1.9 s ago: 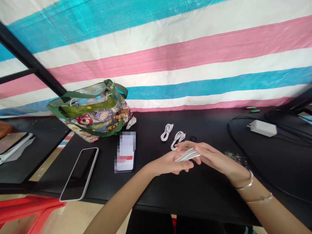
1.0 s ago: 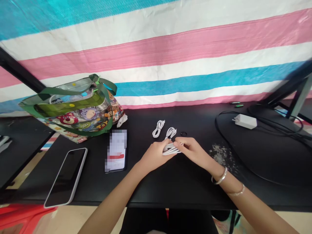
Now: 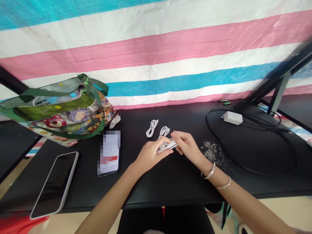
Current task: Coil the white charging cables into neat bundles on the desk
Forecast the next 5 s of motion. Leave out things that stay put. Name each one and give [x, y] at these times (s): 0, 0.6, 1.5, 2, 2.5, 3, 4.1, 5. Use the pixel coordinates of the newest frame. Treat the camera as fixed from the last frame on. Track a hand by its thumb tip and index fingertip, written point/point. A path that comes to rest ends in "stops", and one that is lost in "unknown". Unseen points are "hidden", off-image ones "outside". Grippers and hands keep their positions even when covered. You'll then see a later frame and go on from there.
white charging cable: [167, 146] [168, 144] [169, 139] [166, 137] [161, 133] [160, 132] [152, 128] [162, 134]
black twist tie: [176, 132] [176, 132] [176, 132] [177, 132] [173, 132] [164, 141] [163, 142] [176, 132]
left hand: [169, 150]/[169, 146] [171, 150]/[167, 157] [165, 144]/[163, 153] [161, 142]/[160, 150] [159, 137]/[159, 146] [161, 137]/[161, 144] [156, 131]/[155, 139] [161, 139]/[159, 144]
right hand: [169, 133]/[177, 145] [172, 131]/[178, 144] [182, 121]/[182, 128] [178, 133]/[175, 133] [173, 130]/[173, 134] [163, 142]/[165, 144] [163, 144]/[166, 151] [175, 131]/[175, 129]

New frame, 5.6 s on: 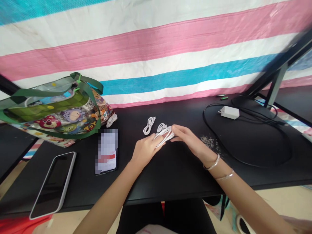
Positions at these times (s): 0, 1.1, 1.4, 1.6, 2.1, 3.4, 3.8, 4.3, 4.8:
white charging cable: [164, 136] [162, 133] [162, 132] [163, 134] [163, 139] [162, 141] [162, 142] [162, 143] [161, 144]
left hand: [161, 142]/[162, 141] [161, 140]/[162, 136] [164, 139]/[163, 136] [156, 133]/[159, 128] [157, 134]/[160, 134] [159, 136]/[163, 132] [158, 135]/[163, 133] [158, 138]/[160, 137] [160, 137]/[162, 138]
right hand: [169, 126]/[165, 134] [168, 128]/[168, 132] [171, 125]/[168, 130] [169, 130]/[169, 135] [166, 134]/[168, 138] [166, 133]/[165, 141] [165, 138]/[163, 142] [164, 139]/[160, 142] [164, 137]/[163, 143]

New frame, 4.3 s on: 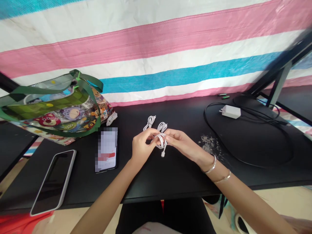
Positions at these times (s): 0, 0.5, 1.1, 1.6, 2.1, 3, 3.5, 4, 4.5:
white charging cable: [162, 142] [161, 143] [161, 141] [161, 141] [160, 139] [158, 137] [159, 137] [162, 140] [160, 142]
left hand: [158, 137]/[160, 136] [160, 136]/[162, 137] [161, 137]/[165, 133] [169, 148]/[166, 132] [161, 144]/[163, 134] [158, 141]/[159, 139] [156, 142]/[159, 139] [158, 144]/[160, 141] [160, 144]/[159, 144]
right hand: [164, 138]/[160, 141] [164, 136]/[163, 143] [163, 137]/[166, 140] [160, 143]/[163, 144] [161, 141]/[165, 143] [167, 131]/[169, 135] [171, 138]/[168, 136] [169, 129]/[161, 129] [163, 136]/[161, 138]

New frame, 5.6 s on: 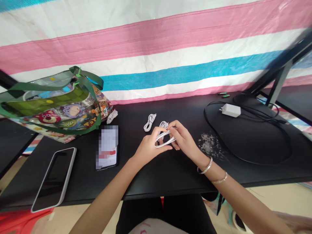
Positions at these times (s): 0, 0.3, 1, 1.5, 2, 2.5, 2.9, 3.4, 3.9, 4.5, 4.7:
white charging cable: [165, 138] [165, 138] [163, 133] [164, 135] [163, 134] [169, 141] [169, 140] [165, 136] [162, 134] [161, 132] [160, 132]
black twist tie: hidden hidden hidden hidden hidden [166, 133] [165, 134] [161, 136] [160, 136] stops
left hand: [170, 148]/[166, 134] [164, 135]/[165, 131] [155, 131]/[156, 133] [158, 132]/[158, 133] [157, 131]/[157, 133] [164, 136]/[162, 139] [162, 134]/[161, 137] [160, 130]/[163, 131] [158, 128]/[160, 129] [154, 128]/[158, 128] [153, 128]/[157, 128]
right hand: [166, 127]/[169, 131] [168, 126]/[170, 130] [175, 120]/[172, 125] [170, 131]/[169, 135] [173, 132]/[173, 136] [166, 133]/[168, 132] [166, 134]/[168, 133] [162, 136]/[164, 133] [158, 143]/[160, 133] [160, 141]/[157, 132] [158, 143]/[157, 131]

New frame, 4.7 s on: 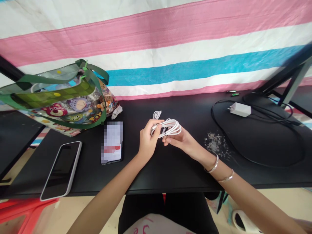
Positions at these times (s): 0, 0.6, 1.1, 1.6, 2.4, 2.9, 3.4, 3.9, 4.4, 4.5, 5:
left hand: [160, 125]/[164, 125] [165, 128]/[170, 126] [172, 135]/[170, 129] [168, 134]/[170, 129] [168, 132]/[169, 129] [167, 131]/[168, 127] [168, 131]/[169, 128] [167, 130]/[171, 130] [168, 130]/[169, 131] [167, 130]/[169, 130] [167, 132]/[173, 129]
right hand: [165, 140]/[163, 127] [167, 140]/[166, 130] [166, 139]/[169, 133] [172, 126]/[171, 130] [175, 125]/[170, 130] [173, 127]/[173, 126] [165, 135]/[165, 136] [169, 132]/[169, 133] [165, 133]/[169, 135] [165, 132]/[169, 135] [168, 131]/[171, 133]

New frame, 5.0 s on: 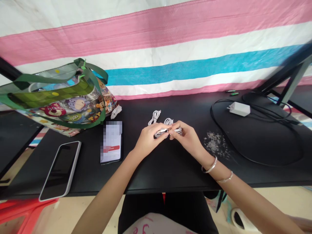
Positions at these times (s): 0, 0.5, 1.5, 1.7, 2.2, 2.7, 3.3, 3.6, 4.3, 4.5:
left hand: [167, 132]/[172, 129] [164, 129]/[168, 130] [163, 132]/[166, 134] [163, 132]/[166, 134] [167, 132]/[167, 127] [165, 133]/[165, 132] [162, 131]/[163, 132] [163, 130]/[164, 130] [165, 130]/[165, 128] [165, 130]/[165, 128]
right hand: [168, 130]/[171, 133] [166, 130]/[168, 132] [168, 130]/[168, 132] [168, 129]/[166, 130] [169, 128]/[169, 131] [167, 129]/[168, 130] [173, 124]/[168, 129] stops

